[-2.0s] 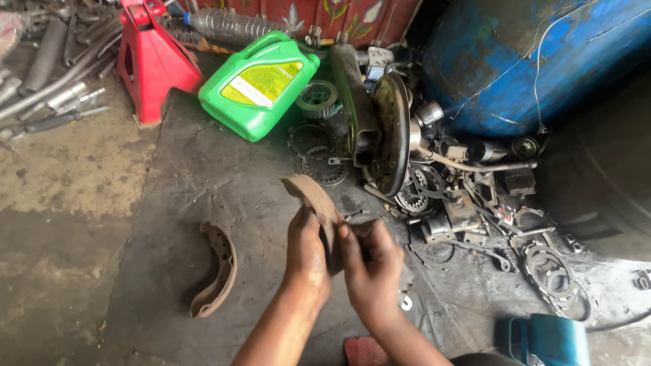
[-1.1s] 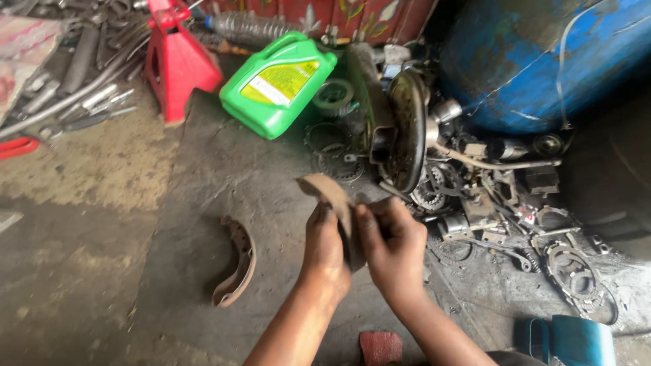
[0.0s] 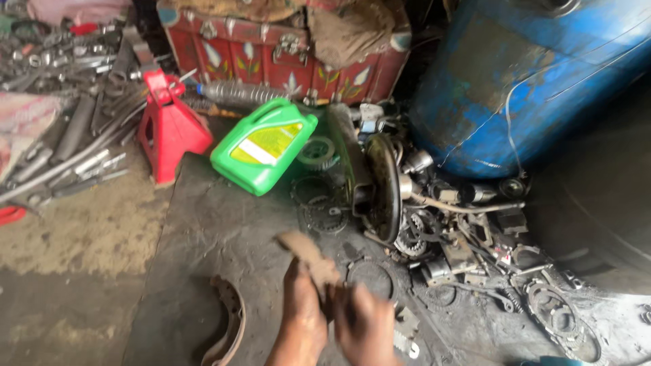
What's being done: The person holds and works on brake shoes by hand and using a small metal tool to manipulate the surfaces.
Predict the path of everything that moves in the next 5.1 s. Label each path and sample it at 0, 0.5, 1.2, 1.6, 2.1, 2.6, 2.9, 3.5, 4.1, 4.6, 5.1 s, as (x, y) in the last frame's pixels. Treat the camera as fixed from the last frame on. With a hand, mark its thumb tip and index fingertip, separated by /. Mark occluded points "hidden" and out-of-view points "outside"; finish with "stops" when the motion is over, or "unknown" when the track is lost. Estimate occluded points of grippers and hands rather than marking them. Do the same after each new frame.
rusty curved brake shoe: (319, 265) (321, 267) (322, 261) (332, 255) (326, 252) (330, 254) (339, 269) (327, 266) (320, 252) (334, 256) (333, 254)
small folded piece of sandpaper: (351, 282) (348, 305) (349, 279) (350, 265) (352, 269) (360, 266) (366, 264) (365, 275) (364, 286) (359, 264) (360, 282)
left hand: (306, 257)/(322, 258) (312, 257)/(331, 261) (313, 257)/(332, 263) (321, 258)/(339, 257) (321, 255)/(338, 258) (316, 260)/(334, 255) (324, 266)/(343, 264) (320, 264)/(335, 265) (307, 245)/(325, 246) (321, 254)/(342, 258) (318, 251)/(336, 270)
right hand: (337, 295)/(342, 298) (344, 301)/(350, 306) (339, 288)/(349, 296) (341, 280)/(349, 288) (342, 274)/(350, 281) (345, 269)/(356, 283) (351, 272)/(363, 287) (345, 279)/(356, 289) (349, 285)/(356, 298) (346, 273)/(351, 281) (348, 279)/(355, 292)

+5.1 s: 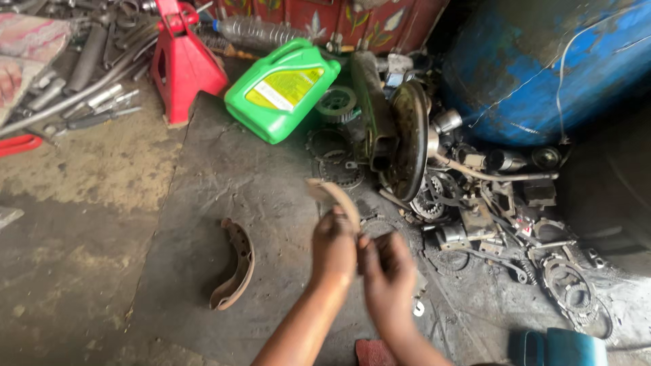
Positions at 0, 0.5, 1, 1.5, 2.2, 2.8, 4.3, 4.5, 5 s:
rusty curved brake shoe: (349, 210) (324, 212) (339, 220) (333, 212) (318, 216) (327, 211) (327, 213) (315, 207) (307, 208)
small folded piece of sandpaper: (376, 240) (351, 247) (371, 223) (355, 242) (363, 227) (354, 233) (350, 253) (386, 230) (341, 243)
left hand: (334, 206)/(351, 227) (311, 208)/(334, 219) (330, 222)/(350, 230) (319, 209)/(337, 219) (298, 204)/(316, 202) (315, 208)/(333, 212) (313, 204)/(334, 208) (300, 197)/(321, 200) (288, 194)/(312, 200)
right hand: (363, 236)/(370, 249) (342, 247)/(349, 258) (359, 229)/(362, 241) (344, 244)/(351, 252) (347, 229)/(355, 242) (345, 233)/(352, 243) (341, 255)/(344, 267) (376, 226)/(376, 240) (326, 249)/(334, 241)

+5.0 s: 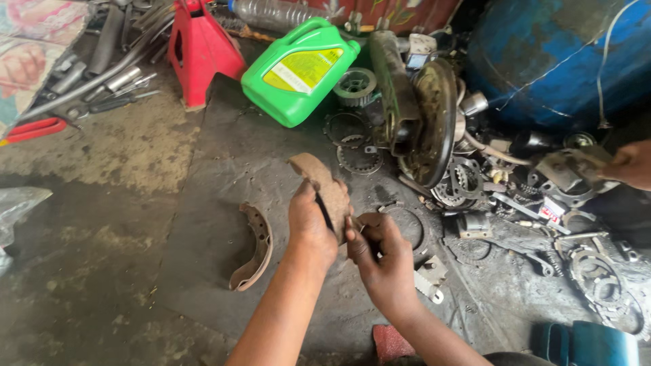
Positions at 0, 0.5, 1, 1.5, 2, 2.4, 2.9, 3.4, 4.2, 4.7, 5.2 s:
rusty curved brake shoe: (329, 190) (330, 190) (335, 190) (336, 191) (345, 192) (341, 192) (336, 192) (336, 190) (327, 188) (323, 189) (345, 201)
small folded piece of sandpaper: (364, 226) (361, 227) (364, 226) (365, 227) (376, 217) (391, 216) (385, 218) (387, 218) (381, 205) (366, 229) (376, 217)
left hand: (309, 176)/(334, 182) (313, 179)/(338, 185) (311, 178)/(338, 182) (315, 182)/(339, 185) (335, 190)/(349, 190) (327, 181)/(349, 188) (321, 175)/(343, 185) (317, 175)/(344, 185) (309, 170)/(331, 181) (302, 172)/(323, 176) (327, 191)/(352, 194)
right hand: (349, 232)/(357, 224) (350, 236)/(360, 223) (355, 236)/(363, 223) (356, 233)/(359, 223) (363, 226)/(365, 221) (393, 199)/(389, 208) (393, 201)/(386, 210) (400, 202)/(388, 215) (378, 208)/(371, 203) (357, 231)/(366, 235) (364, 221)/(372, 227)

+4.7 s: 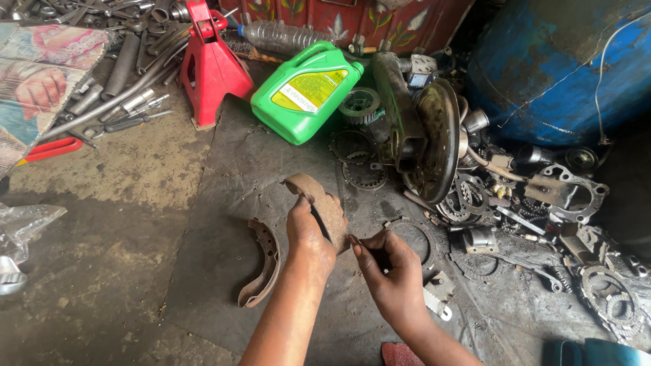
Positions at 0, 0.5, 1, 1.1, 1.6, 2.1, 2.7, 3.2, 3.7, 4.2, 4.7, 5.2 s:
rusty curved brake shoe: (324, 206) (347, 218) (344, 213) (343, 212) (342, 218) (331, 218) (333, 221) (327, 218) (334, 212) (325, 219) (339, 214) (360, 207)
small folded piece of sandpaper: (366, 246) (376, 235) (378, 240) (375, 250) (390, 231) (381, 251) (379, 250) (375, 259) (386, 243) (376, 238) (369, 258) (391, 233)
left hand: (304, 190)/(325, 194) (329, 208)/(353, 211) (326, 206)/(351, 207) (323, 202)/(351, 206) (323, 217)/(344, 211) (318, 216)/(338, 211) (317, 220)/(335, 215) (319, 216)/(336, 218) (320, 214)/(336, 215) (304, 217)/(330, 212) (323, 204)/(342, 205) (349, 203)/(370, 213)
right hand: (357, 248)/(366, 252) (364, 238)/(372, 244) (369, 240)/(379, 251) (368, 246)/(378, 256) (377, 235)/(383, 250) (371, 243)/(377, 258) (370, 244)/(376, 258) (363, 251)/(372, 265) (369, 247)/(376, 262) (364, 240)/(372, 253) (364, 247)/(374, 257) (387, 239)/(392, 244)

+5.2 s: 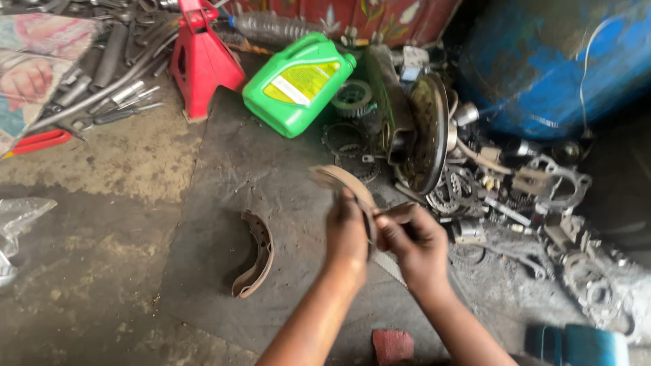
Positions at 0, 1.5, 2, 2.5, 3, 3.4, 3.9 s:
rusty curved brake shoe: (358, 193) (345, 186) (344, 190) (358, 200) (339, 199) (336, 200) (343, 195)
small folded piece of sandpaper: (388, 219) (409, 207) (371, 222) (372, 234) (355, 219) (358, 212) (369, 206)
left hand: (347, 189)/(367, 200) (326, 168)/(350, 179) (326, 174)/(348, 182) (344, 190)/(369, 201) (330, 191)/(343, 203) (323, 194)/(338, 200) (324, 188)/(349, 203)
right hand: (383, 224)/(388, 229) (399, 206)/(401, 203) (369, 226)/(376, 231) (369, 227)/(369, 241) (351, 216)/(350, 233) (353, 212)/(349, 231) (365, 210)/(357, 233)

